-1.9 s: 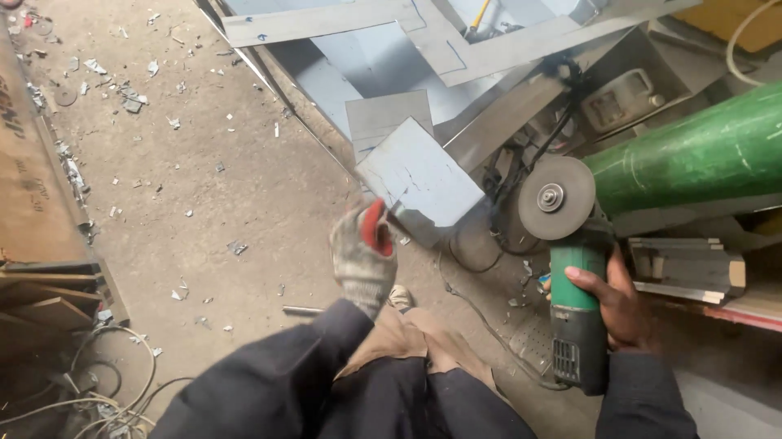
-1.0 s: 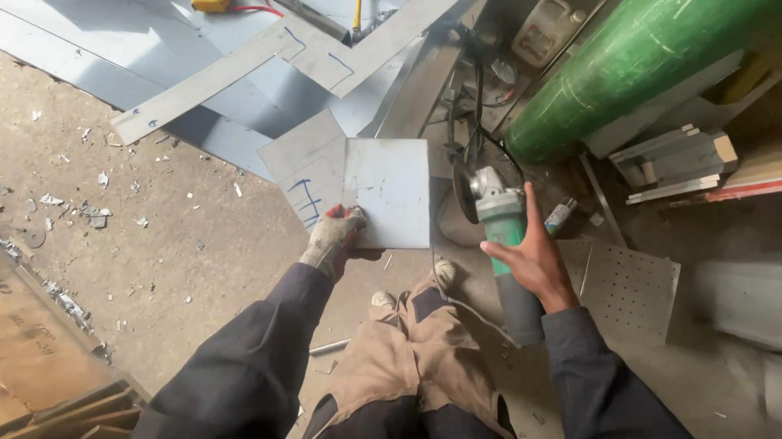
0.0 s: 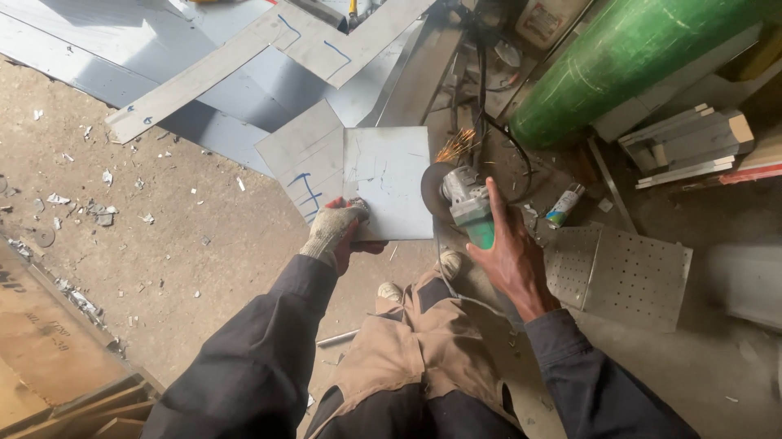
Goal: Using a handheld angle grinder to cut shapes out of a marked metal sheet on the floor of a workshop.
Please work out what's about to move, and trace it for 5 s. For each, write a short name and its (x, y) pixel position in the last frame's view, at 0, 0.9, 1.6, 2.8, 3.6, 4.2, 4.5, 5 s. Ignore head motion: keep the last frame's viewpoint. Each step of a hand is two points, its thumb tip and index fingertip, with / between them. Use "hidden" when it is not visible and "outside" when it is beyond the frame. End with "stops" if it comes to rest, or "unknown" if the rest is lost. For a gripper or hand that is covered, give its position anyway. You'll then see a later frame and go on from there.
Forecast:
green angle grinder: (486, 240) (506, 328) (482, 214) (530, 283) (492, 194) (484, 276) (495, 304) (487, 204)
metal plate with torn film: (387, 183) (386, 182) (386, 182) (379, 172) (393, 167) stops
left hand: (366, 214)/(342, 197) (362, 216)/(346, 195) (361, 216)/(342, 197) (341, 146)/(345, 119) (366, 125)/(348, 122) stops
right hand: (470, 248)/(488, 174) (487, 332)/(518, 269) (475, 229)/(473, 156) (508, 290)/(546, 214) (481, 202)/(504, 135) (471, 281)/(499, 230) (479, 306)/(512, 254) (470, 201)/(513, 149)

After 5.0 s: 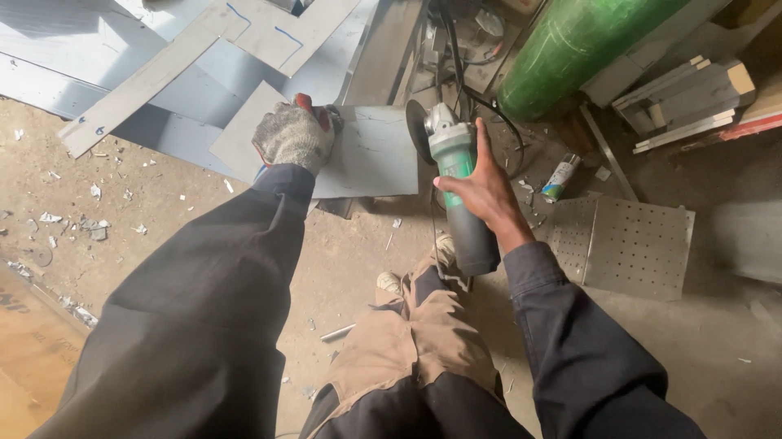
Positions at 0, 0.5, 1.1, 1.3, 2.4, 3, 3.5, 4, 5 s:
green angle grinder: (458, 180) (446, 288) (499, 279) (486, 244) (433, 251) (439, 322) (427, 310) (469, 291) (472, 197)
metal plate with torn film: (364, 151) (356, 148) (352, 172) (349, 158) (350, 167) (350, 169) (345, 168) (344, 158) (347, 148)
left hand: (326, 113)/(302, 112) (323, 104)/(315, 98) (376, 109)/(382, 59) (371, 158)/(350, 111) (346, 162)/(347, 115) (343, 164)/(350, 118) (346, 165)/(350, 119) (356, 221)/(354, 226) (302, 155)/(284, 138)
right hand: (439, 180)/(481, 118) (424, 284)/(473, 233) (469, 259)/(528, 218) (458, 235)/(514, 189) (424, 258)/(445, 196) (430, 329)/(445, 276) (420, 313)/(429, 270) (452, 300)/(484, 246) (453, 202)/(494, 135)

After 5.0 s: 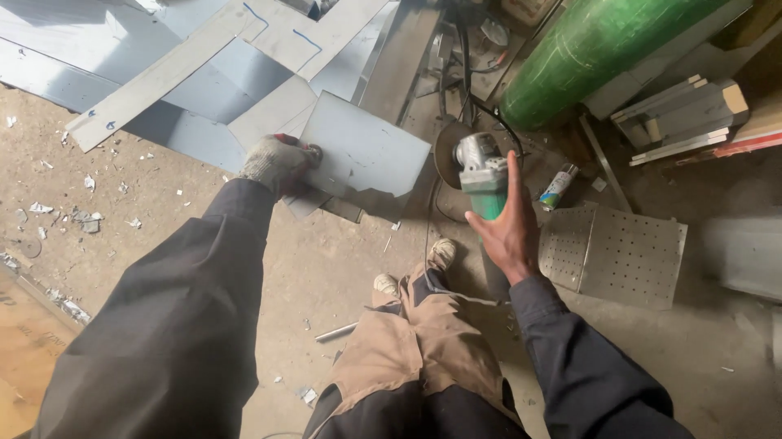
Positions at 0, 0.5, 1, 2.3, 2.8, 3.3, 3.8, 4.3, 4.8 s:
green angle grinder: (489, 210) (453, 219) (438, 272) (442, 290) (482, 241) (458, 239) (468, 304) (477, 185) (470, 269)
right hand: (469, 214)/(513, 151) (438, 228)/(469, 166) (427, 278)/(452, 226) (439, 295)/(440, 246) (458, 241)/(510, 178) (440, 242)/(483, 175) (457, 313)/(472, 247) (466, 200)/(482, 125) (471, 281)/(467, 223)

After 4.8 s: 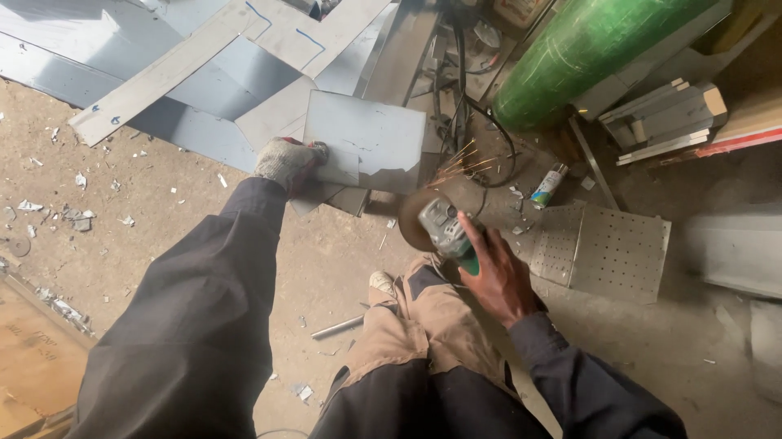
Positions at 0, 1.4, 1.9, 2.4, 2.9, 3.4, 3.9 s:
green angle grinder: (467, 259) (510, 265) (520, 251) (534, 279) (496, 202) (474, 185) (465, 238)
metal plate with torn film: (363, 143) (293, 90) (287, 65) stops
metal plate with blue markings: (280, 119) (280, 119) (280, 119) (321, 131) (379, 150) (373, 145) (370, 140)
left hand: (321, 150)/(308, 149) (240, 145)/(236, 139) (303, 161)/(247, 173) (291, 174)/(294, 153) (330, 153)/(319, 148) (331, 150)/(317, 147) (332, 146)/(318, 142)
right hand: (468, 271)/(464, 214) (492, 247)/(525, 199) (498, 238)/(537, 183) (511, 263)/(557, 204) (474, 207)/(523, 142) (464, 193)/(495, 126) (457, 250)/(480, 185)

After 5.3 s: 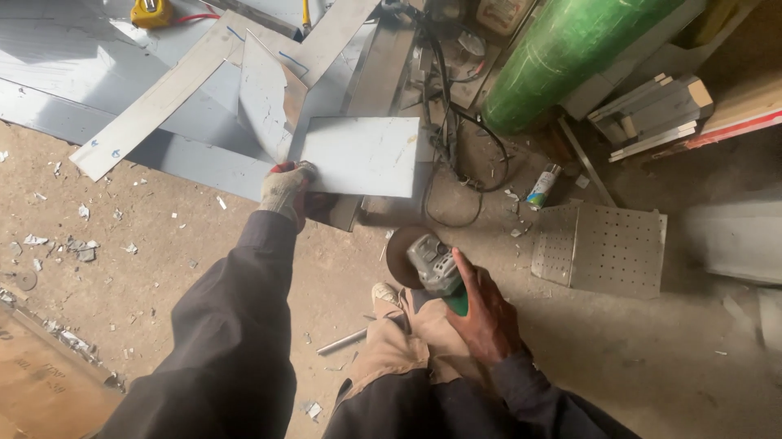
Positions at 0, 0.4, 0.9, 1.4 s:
green angle grinder: (457, 300) (505, 284) (475, 204) (447, 216)
metal plate with blue markings: (358, 156) (355, 182) (365, 173) (359, 175)
left hand: (313, 169)/(302, 161) (324, 135)/(327, 125) (351, 146)/(321, 121) (350, 153)/(330, 117)
right hand: (450, 309)/(459, 247) (486, 295)/(523, 233) (457, 214)/(490, 148) (436, 228)/(454, 164)

